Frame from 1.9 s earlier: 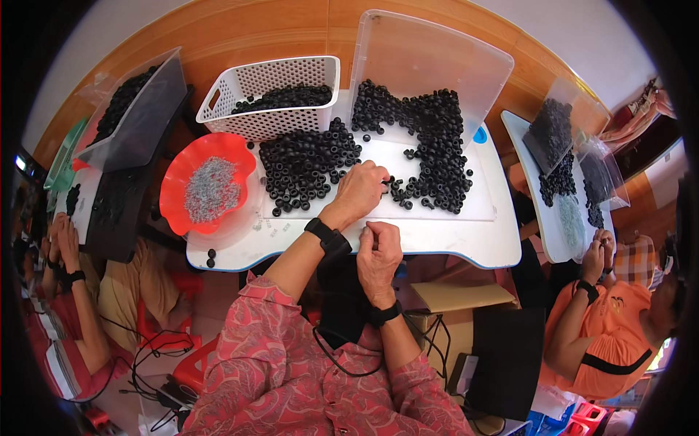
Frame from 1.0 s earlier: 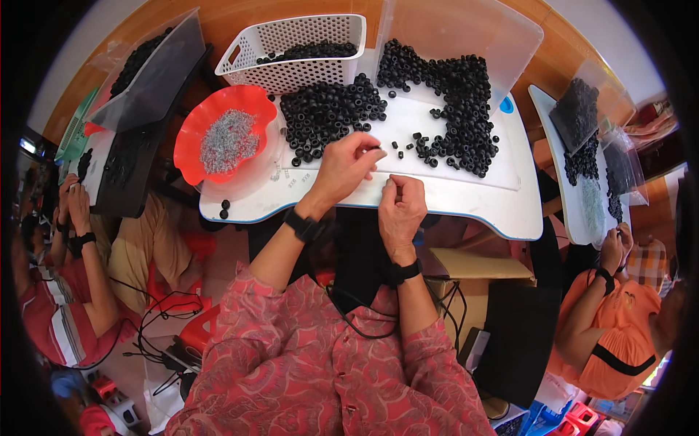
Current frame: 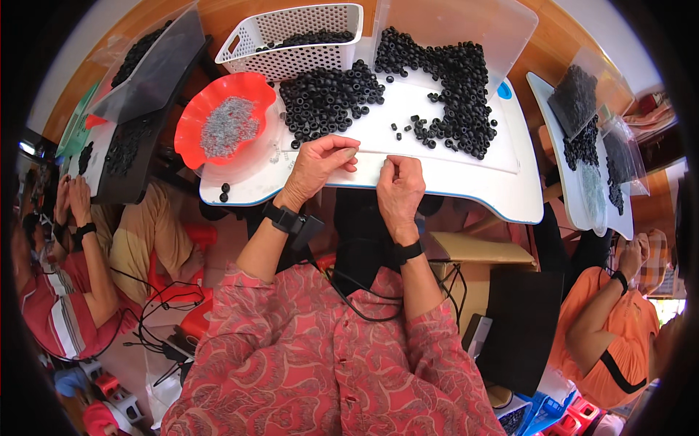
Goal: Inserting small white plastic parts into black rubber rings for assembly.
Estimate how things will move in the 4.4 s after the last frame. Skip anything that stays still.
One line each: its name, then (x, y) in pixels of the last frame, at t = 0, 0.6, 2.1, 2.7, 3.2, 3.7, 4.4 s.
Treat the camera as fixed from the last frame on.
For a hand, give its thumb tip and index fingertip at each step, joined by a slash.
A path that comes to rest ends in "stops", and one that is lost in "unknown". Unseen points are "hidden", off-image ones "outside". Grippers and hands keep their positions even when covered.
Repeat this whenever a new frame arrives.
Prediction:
black rubber ring: hidden hidden (301, 197) (306, 186) (310, 183) (314, 187) (327, 197)
small translucent white part: hidden hidden (311, 159) (328, 179) (325, 184) (317, 190) hidden
left hand: (350, 151)/(357, 144) (348, 150)/(354, 144) (291, 198)/(302, 187) (295, 190)/(305, 175) (297, 184)/(310, 174) (304, 187)/(313, 181) (317, 196)/(327, 192)
right hand: (390, 163)/(390, 162) (390, 164)/(390, 163) (322, 161)/(315, 153) (333, 178)/(334, 176) (332, 188)/(334, 170) (325, 191)/(327, 175) (330, 200)/(334, 178)

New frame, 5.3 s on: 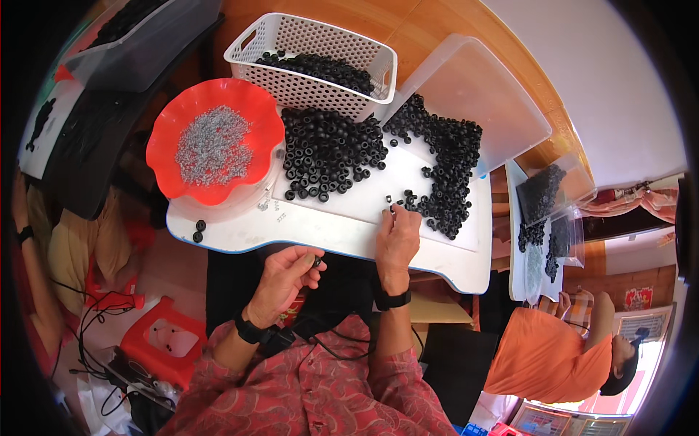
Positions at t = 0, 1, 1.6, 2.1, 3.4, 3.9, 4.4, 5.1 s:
black rubber ring: (317, 263) (329, 256) (344, 247) stops
small black cylindrical insert: (391, 208) (377, 224) (355, 241) (352, 244) (348, 246) (346, 248) stops
left hand: (308, 255)/(320, 254) (319, 248)/(333, 246) (334, 242)/(349, 236) (327, 241)/(344, 237) (330, 241)/(344, 236) (327, 241)/(343, 237) (326, 241)/(343, 238) (328, 248)/(336, 241)
right hand: (388, 213)/(394, 207) (377, 228)/(378, 221) (357, 244)/(356, 231) (352, 249)/(351, 237) (350, 250)/(351, 244) (348, 252)/(351, 247) stops

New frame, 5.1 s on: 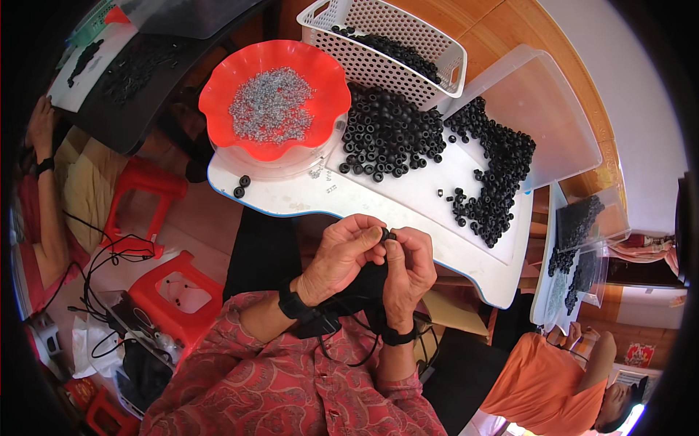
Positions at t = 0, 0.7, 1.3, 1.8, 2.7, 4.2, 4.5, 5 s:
black rubber ring: (386, 234) (377, 241) (372, 237) (369, 244) (364, 238) (390, 236) hidden hidden
left hand: (374, 229)/(383, 223) (371, 235)/(379, 227) (362, 231)/(377, 227) (356, 245)/(376, 234) (353, 237)/(373, 226) (389, 244)/(402, 228) (412, 162)/(411, 160) (405, 116)/(404, 114)
right hand: (391, 241)/(396, 234) (384, 244)/(388, 237) (391, 247)/(398, 234) (336, 246)/(360, 217) (329, 237)/(360, 214) (404, 239)/(395, 216) (412, 229)/(411, 219) (405, 225)/(405, 221)

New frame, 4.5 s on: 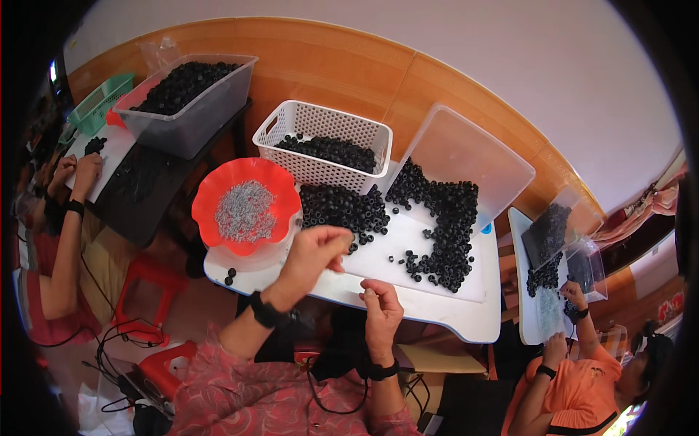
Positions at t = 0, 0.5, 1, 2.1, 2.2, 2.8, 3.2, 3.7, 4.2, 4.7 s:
left hand: (349, 238)/(351, 237) (341, 203)/(343, 201) (325, 267)/(318, 269) (299, 261)/(297, 253) (299, 260)/(297, 251) (328, 268)/(313, 242) (333, 256)/(324, 232) (338, 283)/(334, 266) (314, 271)/(308, 258) (316, 255)/(312, 246)
right hand: (369, 291)/(367, 284) (367, 291)/(367, 287) (373, 285)/(367, 296) (362, 290)/(363, 296) (362, 290)/(363, 295) (351, 263)/(371, 243) (349, 252)/(369, 233) (355, 265)/(363, 252) (345, 279)/(340, 269) (336, 269)/(328, 250)

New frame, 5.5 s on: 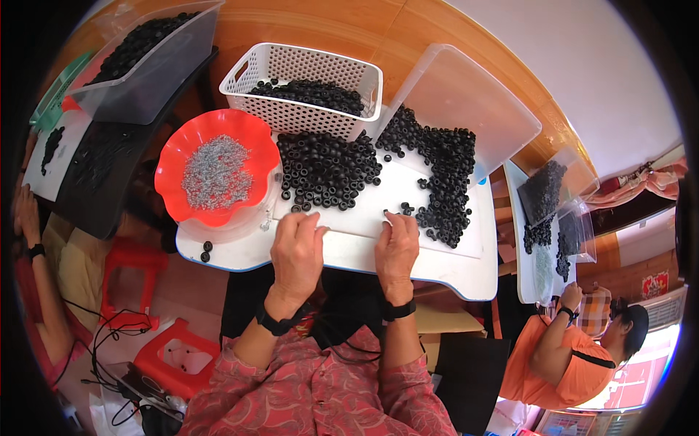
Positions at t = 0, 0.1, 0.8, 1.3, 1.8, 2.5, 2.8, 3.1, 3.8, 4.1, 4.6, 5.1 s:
black rubber ring: (405, 206) (405, 206) (405, 206) (390, 214) (334, 258) (275, 259) (252, 253) (254, 251) (297, 255) (305, 256) (309, 263) (323, 259)
small translucent white part: hidden hidden hidden hidden hidden hidden (289, 229) (299, 243) (320, 265) (322, 265) (320, 272) hidden
left hand: (319, 229)/(315, 215) (333, 240)/(329, 229) (339, 250)/(336, 243) (338, 250)/(336, 243) (336, 261)/(343, 248) (287, 260)/(294, 250) (273, 255)/(285, 244) (275, 253)/(288, 242) (304, 255)/(317, 247) (309, 258)/(319, 248) (313, 263)/(326, 259) (322, 265)/(333, 261)
right hand: (389, 225)/(390, 216) (399, 226)/(399, 217) (402, 219)/(395, 204) (394, 218)/(393, 212) (346, 259)/(346, 254) (306, 247)/(306, 241) (295, 235)/(298, 233) (305, 245)/(307, 241) (326, 264)/(331, 250) (330, 265)/(334, 248) (330, 271)/(332, 254) (334, 271)/(337, 255)

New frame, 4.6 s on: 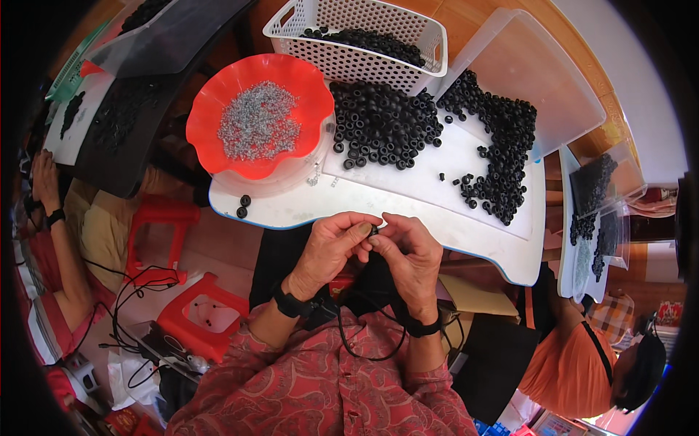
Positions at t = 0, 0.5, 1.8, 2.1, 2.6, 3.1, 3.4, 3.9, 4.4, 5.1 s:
black rubber ring: (374, 230) (382, 231) (391, 221) (392, 226) stops
small black cylindrical insert: (441, 175) (441, 175) (405, 214) (404, 219) (402, 225) (404, 225) (404, 227) (403, 227) stops
left hand: (364, 226)/(377, 222) (373, 229)/(385, 225) (383, 219)/(397, 213) stops
right hand: (381, 236)/(385, 217) (385, 236)/(391, 219) (406, 220)/(408, 209) (406, 225)/(407, 212) (402, 232)/(402, 219) (404, 233)/(404, 223) stops

